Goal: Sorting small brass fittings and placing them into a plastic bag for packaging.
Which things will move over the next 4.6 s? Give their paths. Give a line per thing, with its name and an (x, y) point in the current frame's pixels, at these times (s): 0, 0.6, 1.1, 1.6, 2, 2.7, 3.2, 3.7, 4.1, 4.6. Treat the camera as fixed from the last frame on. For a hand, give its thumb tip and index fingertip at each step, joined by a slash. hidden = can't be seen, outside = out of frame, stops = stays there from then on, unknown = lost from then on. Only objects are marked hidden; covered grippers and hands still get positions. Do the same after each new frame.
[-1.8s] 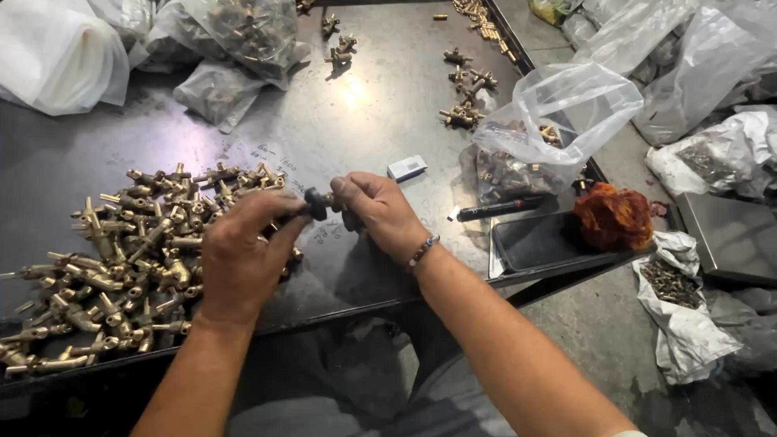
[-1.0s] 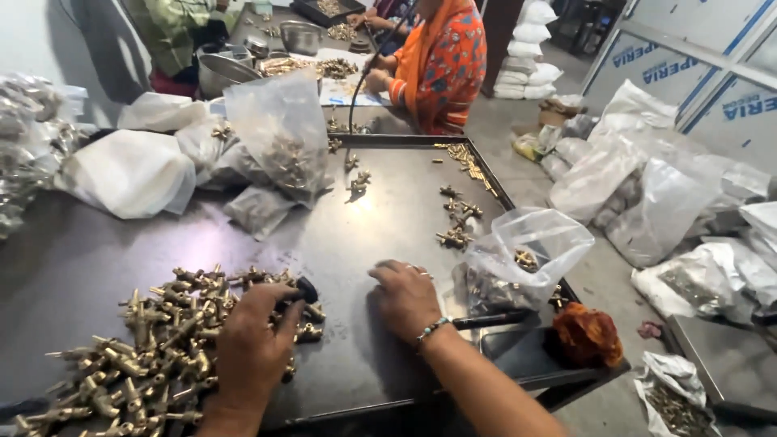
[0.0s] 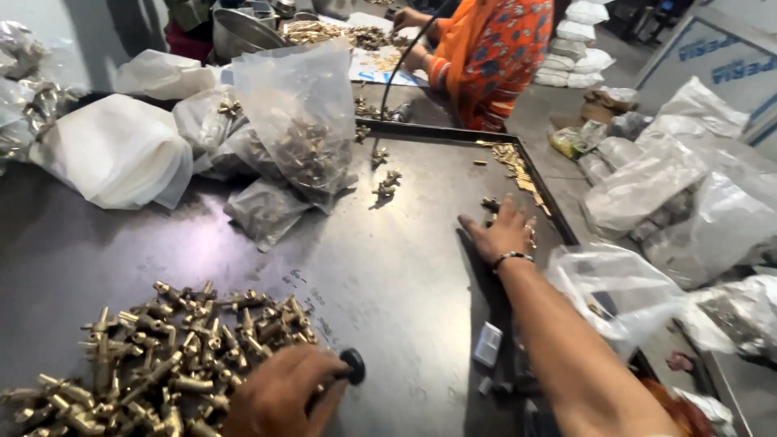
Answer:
black plastic knob: (351, 367) (364, 367) (375, 368) (390, 382) (376, 366) (380, 372) (380, 380) (372, 371) (367, 362) (373, 361)
brass valve fitting: hidden hidden hidden (436, 350) (421, 363) (410, 363) (404, 369) (398, 375) (444, 339) hidden
right hand: (459, 221)/(507, 197) (364, 164)/(381, 139) (378, 260)/(378, 240) (434, 354)/(428, 346) (414, 375)/(426, 334) (415, 369)/(413, 351) (409, 382)/(408, 363) (401, 384)/(401, 368) (446, 335)/(440, 330) (420, 371)/(425, 357)

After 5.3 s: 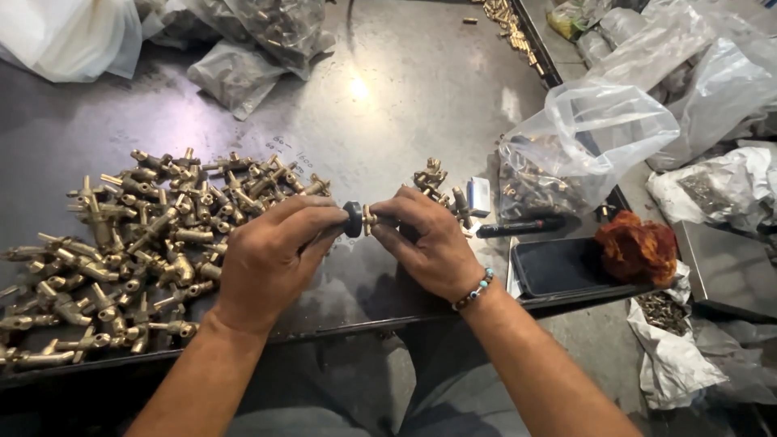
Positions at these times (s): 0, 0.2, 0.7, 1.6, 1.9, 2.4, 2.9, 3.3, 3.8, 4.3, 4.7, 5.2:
black plastic knob: (352, 220) (352, 226) (354, 225) (318, 201) (325, 202) (335, 211) (336, 212) (336, 220) (316, 197) (333, 215) (335, 214) (340, 220)
brass valve fitting: hidden hidden hidden (404, 195) (394, 178) (375, 200) (365, 210) (359, 217) (398, 185) hidden hidden hidden
brass valve fitting: hidden hidden hidden hidden hidden hidden hidden hidden hidden (415, 179) (398, 182) (374, 216)
left hand: (342, 232)/(341, 212) (340, 233)/(339, 213) (343, 235)/(339, 216) (311, 213)/(300, 199) (316, 218)/(306, 199) (326, 225)/(318, 203) (327, 226)/(321, 205) (326, 226)/(326, 210) (313, 215)/(301, 199) (322, 229)/(313, 214) (328, 228)/(318, 208) (331, 233)/(325, 212)
right hand: (376, 232)/(370, 215) (377, 234)/(368, 217) (379, 228)/(375, 226) (399, 206)/(417, 191) (392, 190)/(402, 179) (383, 196)/(373, 201) (372, 198)/(366, 216) (364, 223)/(357, 213) (400, 181)/(386, 192) (425, 177)/(423, 165) (406, 181)/(405, 168) (385, 213)/(372, 217)

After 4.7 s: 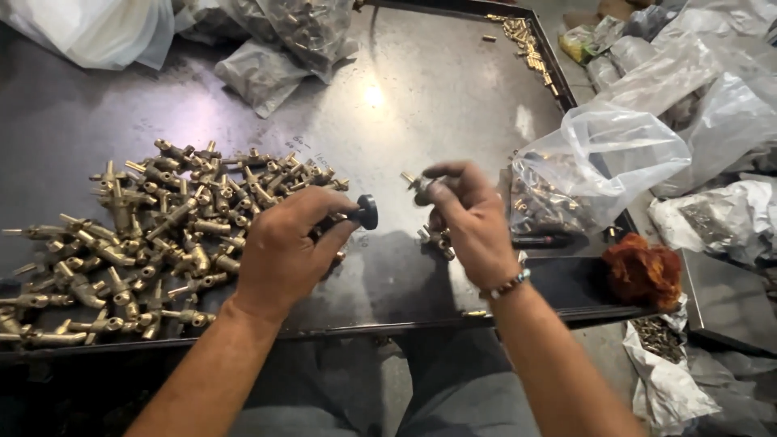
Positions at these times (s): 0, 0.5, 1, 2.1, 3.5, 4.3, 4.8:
black plastic knob: (365, 212) (370, 218) (368, 214) (373, 221) (364, 209) (378, 228) (377, 232)
brass valve fitting: (424, 187) (398, 218) (397, 218) (395, 222) hidden hidden hidden
brass valve fitting: hidden hidden hidden hidden (427, 211) (402, 234) (400, 238)
left hand: (357, 226)/(350, 205) (361, 230)/(358, 210) (358, 222)/(351, 203) (362, 231)/(361, 211) (353, 219)/(345, 199) (368, 238)/(365, 218) (366, 242)/(368, 221)
right hand: (432, 186)/(431, 174) (409, 216)/(396, 219) (408, 217)/(395, 218) (395, 223)/(389, 226) (441, 202)/(435, 184) (415, 232)/(406, 236) (411, 234)/(403, 240)

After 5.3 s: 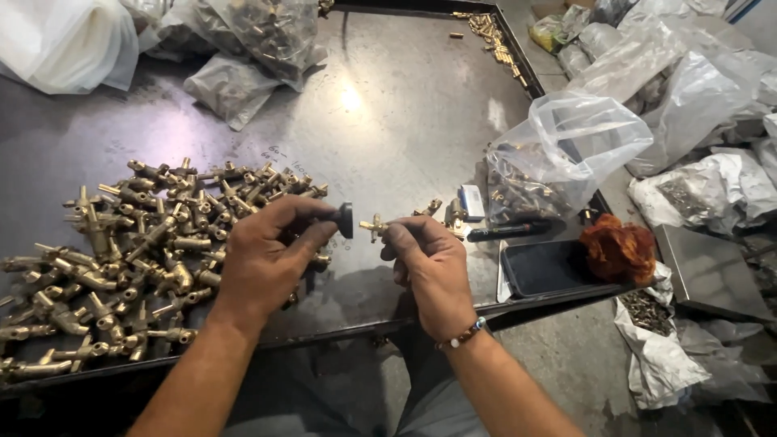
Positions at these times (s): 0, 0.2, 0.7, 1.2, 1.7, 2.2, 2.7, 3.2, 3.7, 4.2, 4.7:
black plastic knob: (344, 220) (354, 231) (352, 228) (350, 242) (359, 246) (297, 185) (325, 208) (349, 226) (361, 241) (355, 236) (344, 220)
brass valve fitting: (381, 228) (380, 235) (381, 234) (374, 245) (379, 248) hidden hidden hidden hidden hidden hidden
brass valve fitting: hidden hidden hidden hidden hidden hidden (429, 193) (385, 232) (384, 244) (382, 239) (412, 218)
left hand: (335, 232)/(333, 215) (341, 240)/(340, 219) (341, 237)/(339, 217) (336, 237)/(341, 225) (346, 256)/(345, 233) (292, 204)/(276, 186) (318, 219)/(309, 202) (339, 239)/(333, 217) (348, 251)/(346, 227) (343, 251)/(342, 221) (338, 235)/(331, 218)
right hand: (395, 230)/(388, 231) (394, 231)/(385, 236) (394, 232)/(385, 238) (378, 251)/(376, 241) (386, 236)/(381, 253) (392, 224)/(384, 194) (432, 204)/(434, 191) (401, 236)/(386, 229) (392, 243)/(378, 239) (382, 250)/(374, 241) (415, 217)/(402, 225)

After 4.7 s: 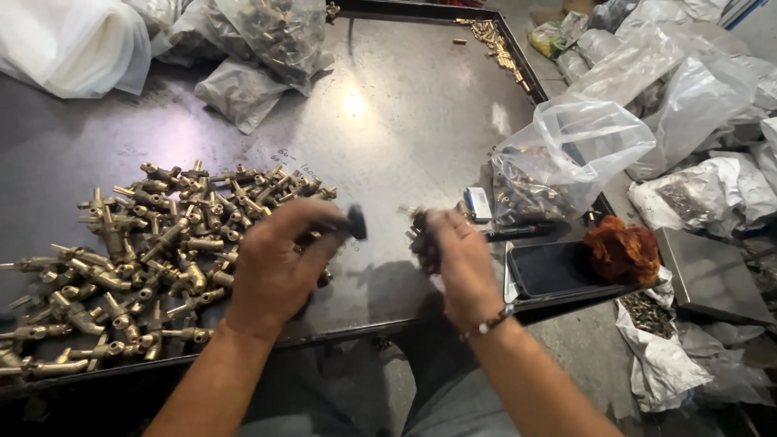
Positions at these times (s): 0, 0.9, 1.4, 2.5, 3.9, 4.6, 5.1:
black plastic knob: (354, 222) (363, 230) (369, 240) (380, 249) (372, 241) stops
brass valve fitting: hidden (418, 234) (394, 246) (401, 254) hidden hidden hidden
brass valve fitting: hidden hidden (442, 232) (442, 232) (406, 239) (394, 248) (412, 237)
left hand: (348, 237)/(341, 220) (349, 243)/(344, 219) (356, 253)/(354, 231) (368, 261)/(365, 241) (360, 252)/(355, 231) (355, 250)/(358, 231) (362, 257)/(359, 240)
right hand: (423, 218)/(409, 227) (420, 246)/(424, 235) (403, 247)/(391, 248) (412, 236)/(403, 268) (418, 243)/(413, 233) (400, 267)/(402, 249) (420, 235)/(413, 232)

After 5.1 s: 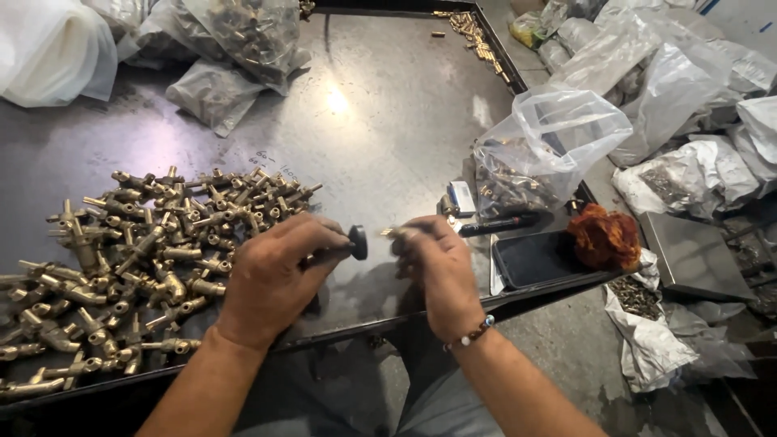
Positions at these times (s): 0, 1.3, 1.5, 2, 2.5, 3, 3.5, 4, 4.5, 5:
black plastic knob: (357, 242) (356, 240) (358, 243) (357, 246) (362, 257) (365, 255) (370, 263) (269, 255) (237, 256) (234, 253)
brass valve fitting: (446, 208) (384, 247) (387, 246) (384, 253) (381, 257) (387, 253) (394, 264) (360, 238) hidden hidden
left hand: (346, 257)/(342, 240) (344, 254)/(338, 230) (345, 254)/(339, 234) (346, 257)/(343, 238) (351, 264)/(349, 242) (351, 270)/(353, 247) (352, 274)/(360, 257) (256, 265)/(252, 242) (226, 275)/(213, 254) (229, 272)/(215, 252)
right hand: (406, 231)/(399, 229) (393, 256)/(389, 243) (398, 253)/(396, 240) (395, 259)/(390, 248) (387, 272)/(386, 256) (392, 268)/(392, 254) (400, 260)/(392, 256) (365, 234)/(360, 221) (286, 312)/(296, 203) (246, 311)/(226, 193)

